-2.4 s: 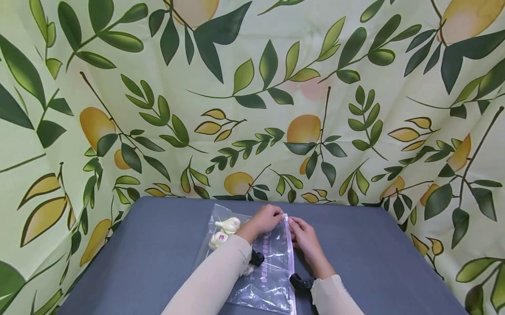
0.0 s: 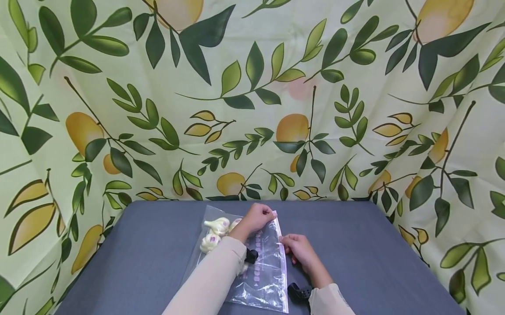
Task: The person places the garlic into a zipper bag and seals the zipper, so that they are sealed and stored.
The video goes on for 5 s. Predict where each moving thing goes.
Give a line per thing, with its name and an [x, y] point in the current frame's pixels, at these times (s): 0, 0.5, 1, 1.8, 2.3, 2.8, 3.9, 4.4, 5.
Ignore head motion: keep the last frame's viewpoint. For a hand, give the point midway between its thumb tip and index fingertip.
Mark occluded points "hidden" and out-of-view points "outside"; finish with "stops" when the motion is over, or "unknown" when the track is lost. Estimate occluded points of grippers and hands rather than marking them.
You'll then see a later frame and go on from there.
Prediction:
left hand: [277, 218] [276, 214] [288, 224] [285, 241] [285, 240] [285, 242] [277, 226] [220, 230] [198, 272]
right hand: [283, 246] [280, 248] [281, 248] [284, 253] [284, 264] [287, 284] [293, 298] stops

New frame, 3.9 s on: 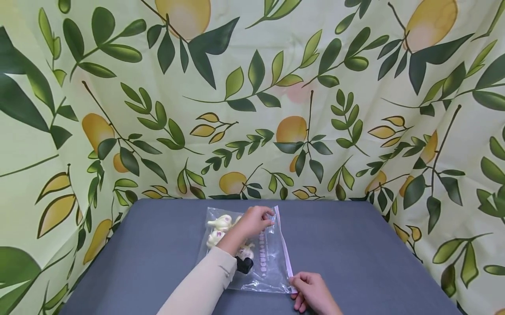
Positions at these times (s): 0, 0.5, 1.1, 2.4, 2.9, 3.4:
clear zipper bag of garlic: [244, 249] [244, 249] [243, 250] [248, 236] stops
left hand: [276, 222] [223, 225] [202, 264] [207, 254] [206, 254] [202, 233]
right hand: [291, 289] [291, 290] [291, 287] [296, 259] [299, 261] [301, 255]

